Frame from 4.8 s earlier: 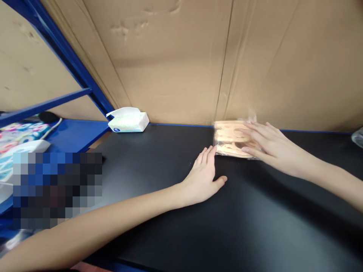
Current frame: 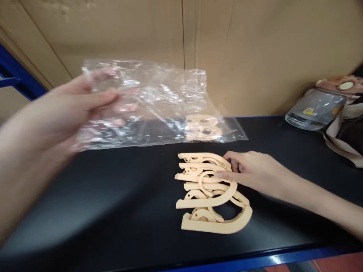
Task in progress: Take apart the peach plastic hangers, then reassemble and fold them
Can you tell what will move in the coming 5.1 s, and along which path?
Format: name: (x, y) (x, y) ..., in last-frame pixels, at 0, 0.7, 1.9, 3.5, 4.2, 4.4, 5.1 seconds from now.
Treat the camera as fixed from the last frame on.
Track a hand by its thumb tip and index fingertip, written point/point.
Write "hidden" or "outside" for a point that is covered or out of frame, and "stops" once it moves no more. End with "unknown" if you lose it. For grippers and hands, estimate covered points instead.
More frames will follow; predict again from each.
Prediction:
clear plastic bag: (145, 104) (275, 121) stops
clear plastic bag: (217, 128) (215, 127) (211, 146) hidden (263, 111) (275, 116) (254, 93)
bunch of folded peach hangers: (211, 193) (217, 207) stops
bunch of folded peach hangers: (203, 128) (203, 126) (200, 142) (212, 172) (205, 174) stops
left hand: (108, 98)/(108, 78) (198, 125)/(191, 125) (184, 142)/(187, 131) unknown
right hand: (216, 172)/(225, 168) (288, 116)/(302, 104) (224, 124)/(212, 124) (210, 162)/(214, 151) (278, 103)/(273, 95) (292, 106)/(289, 98) (230, 134)/(227, 128)

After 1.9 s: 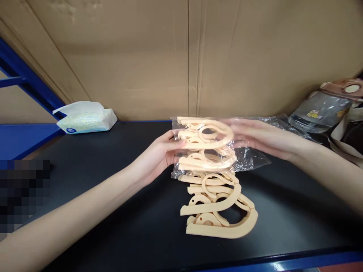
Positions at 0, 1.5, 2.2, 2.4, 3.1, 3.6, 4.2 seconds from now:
clear plastic bag: (218, 149) hidden (267, 114) (279, 119) (262, 96) stops
bunch of folded peach hangers: (205, 144) (216, 174) (208, 175) stops
peach folding hanger: hidden hidden hidden hidden (205, 173) (200, 173) (221, 109)
right hand: (230, 127)/(217, 126) (215, 164)/(218, 153) (283, 106)/(278, 98) (297, 108)/(293, 101) (235, 136)/(231, 130) (203, 160)/(203, 162) (212, 92)/(213, 98)

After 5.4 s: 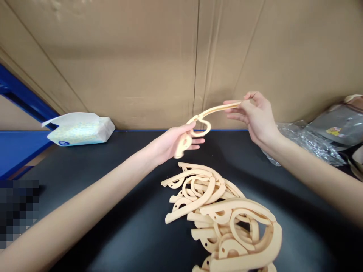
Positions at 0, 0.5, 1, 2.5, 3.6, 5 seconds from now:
peach folding hanger: (201, 121) (201, 136) (190, 137) (225, 126) (250, 124) (228, 141)
left hand: (193, 120)/(203, 133) (212, 141)/(217, 140) (203, 113)/(199, 132) (203, 123)/(203, 138) (169, 128)/(169, 133) (175, 191)/(171, 171)
right hand: (236, 106)/(243, 101) (220, 133)/(212, 127) (225, 130)/(227, 135) (245, 105)/(249, 104) (246, 116)/(242, 115) (221, 147)/(223, 143)

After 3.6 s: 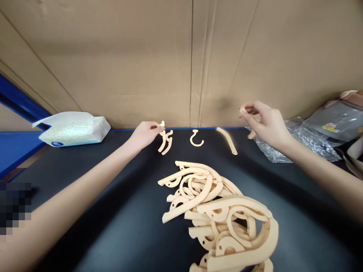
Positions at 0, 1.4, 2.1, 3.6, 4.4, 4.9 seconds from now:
peach folding hanger: (247, 121) (225, 139) stops
peach folding hanger: (239, 223) (239, 223) (242, 211) (222, 141) (240, 122) (195, 125)
left hand: (166, 126)/(166, 132) (172, 190)/(168, 170) (223, 202)/(211, 184) (209, 128)/(204, 140) (179, 118)/(180, 127) (190, 125)/(192, 124)
right hand: (243, 114)/(239, 112) (219, 145)/(220, 141) (234, 189)/(238, 193) (220, 130)/(220, 132) (232, 105)/(231, 106) (218, 124)/(228, 115)

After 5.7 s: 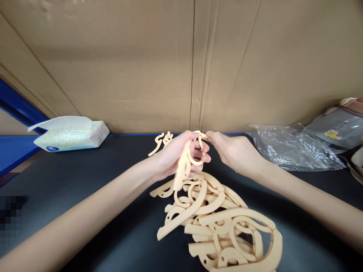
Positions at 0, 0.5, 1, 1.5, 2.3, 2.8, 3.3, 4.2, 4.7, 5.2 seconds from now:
peach folding hanger: (193, 147) (182, 161) (177, 151) (192, 150) (220, 119) (260, 155) (253, 147) (209, 137) (247, 132) (240, 141)
peach hanger hook: hidden hidden hidden hidden hidden (202, 130) (191, 141) (191, 144) stops
peach hanger arm: hidden (236, 140) (232, 145) (230, 148) stops
peach hanger end piece: hidden hidden hidden hidden hidden hidden hidden hidden (193, 125) (155, 145)
left hand: (203, 135)/(205, 153) (200, 140)/(192, 153) (190, 124)/(187, 143) (203, 128)/(187, 145) (197, 123)/(199, 135) (196, 136)/(194, 141) (194, 140)/(188, 147) (210, 144)/(210, 148) (191, 126)/(190, 137) (163, 140)/(153, 143)
right hand: (215, 142)/(207, 140) (224, 129)/(221, 139) (222, 136)/(230, 134) (218, 137)/(226, 134) (227, 120)/(220, 114) (225, 128)/(223, 137) (240, 113)/(234, 114) (220, 135)/(213, 130) (234, 117)/(229, 124) (246, 147)/(242, 144)

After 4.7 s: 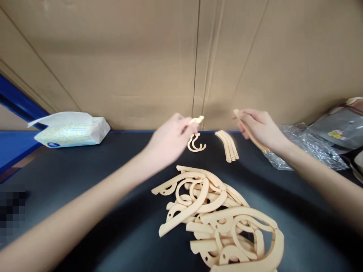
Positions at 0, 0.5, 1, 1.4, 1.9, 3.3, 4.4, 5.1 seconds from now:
peach folding hanger: (250, 130) (242, 139) (235, 143) (233, 144) (233, 144) hidden hidden hidden
peach folding hanger: (186, 199) (186, 199) (186, 199) (186, 199) (186, 199) (223, 128) hidden (196, 132)
peach hanger end piece: (195, 122) (156, 142) (158, 141) (159, 144) (159, 144) (159, 144) (159, 144) hidden
left hand: (193, 124)/(192, 135) (164, 137)/(154, 140) (167, 136)/(154, 146) (177, 154)/(162, 161) (178, 229)/(182, 166) (204, 111)/(203, 127) (174, 118)/(173, 128) (197, 142)/(201, 131)
right hand: (237, 115)/(232, 122) (248, 146)/(243, 143) (249, 155)/(240, 153) (245, 159)/(238, 156) (255, 195)/(250, 190) (225, 115)/(219, 117) unknown

